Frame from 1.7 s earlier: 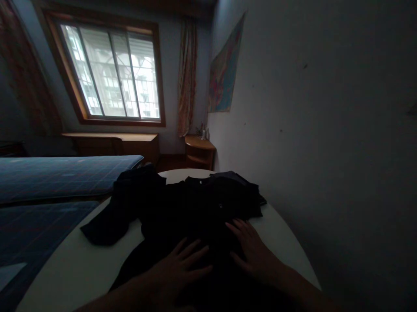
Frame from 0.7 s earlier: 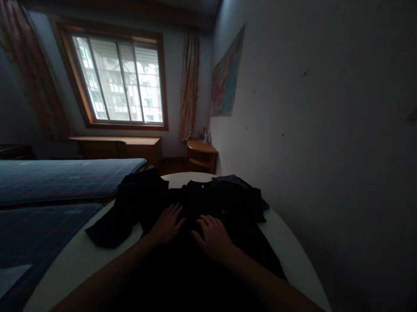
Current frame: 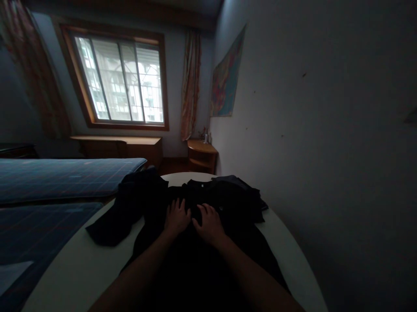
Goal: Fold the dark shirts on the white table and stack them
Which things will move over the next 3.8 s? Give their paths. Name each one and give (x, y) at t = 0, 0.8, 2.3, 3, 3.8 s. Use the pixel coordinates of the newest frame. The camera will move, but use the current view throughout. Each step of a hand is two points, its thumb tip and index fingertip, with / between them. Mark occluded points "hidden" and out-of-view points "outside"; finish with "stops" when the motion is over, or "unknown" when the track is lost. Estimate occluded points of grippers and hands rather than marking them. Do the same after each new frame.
left hand: (188, 210)/(184, 200) (195, 206)/(190, 196) (200, 213)/(198, 201) (218, 233)/(225, 217) (219, 241)/(226, 224)
right hand: (194, 218)/(198, 206) (201, 206)/(201, 200) (234, 189)/(230, 181) (235, 191)/(236, 192) (232, 192)/(233, 196)

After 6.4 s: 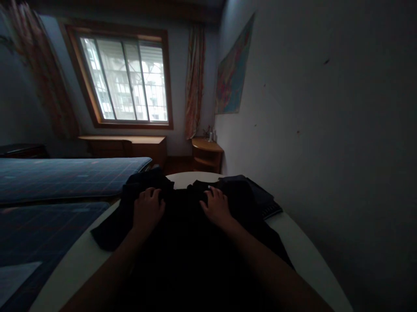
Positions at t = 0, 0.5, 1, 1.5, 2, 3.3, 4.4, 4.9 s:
black shirt: (206, 239) (206, 237) (206, 236) (204, 233) (206, 232) (207, 236) (206, 231) (208, 232)
left hand: (162, 199)/(162, 192) (151, 187)/(151, 185) (169, 191)/(174, 187) (184, 207)/(193, 202) (160, 214)/(165, 208) (152, 224)/(157, 223) (162, 220)/(165, 214) (150, 204)/(146, 196)
right hand: (202, 201)/(205, 193) (181, 227)/(186, 210) (184, 219)/(187, 209) (186, 188)/(181, 187) (183, 187)/(183, 180) (168, 235)/(169, 230) (176, 192)/(173, 185) (163, 202)/(164, 196)

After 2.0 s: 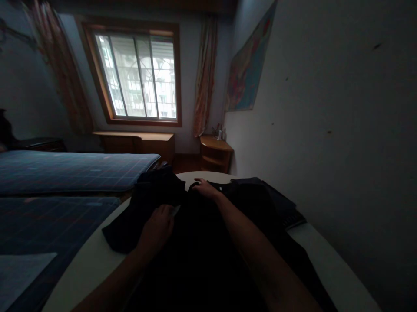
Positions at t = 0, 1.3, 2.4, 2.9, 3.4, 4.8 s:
crumpled navy shirt: (144, 203) (144, 203) (144, 203) (140, 204) (128, 204) (132, 206)
left hand: (171, 217)/(176, 211) (163, 227)/(167, 225) (174, 223)/(176, 217) (161, 206)/(157, 196) (158, 204)/(152, 201) (172, 222)/(177, 218)
right hand: (195, 188)/(194, 181) (181, 241)/(181, 235) (187, 193)/(184, 185) (173, 202)/(174, 196) (187, 190)/(189, 188) (263, 191)/(265, 191)

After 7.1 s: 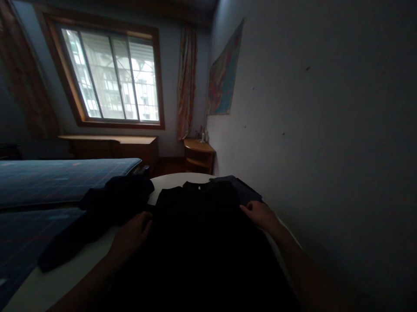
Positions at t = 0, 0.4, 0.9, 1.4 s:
right hand: (241, 206)/(245, 211) (245, 215)/(249, 218) (187, 226)/(189, 214) (155, 206)/(163, 207)

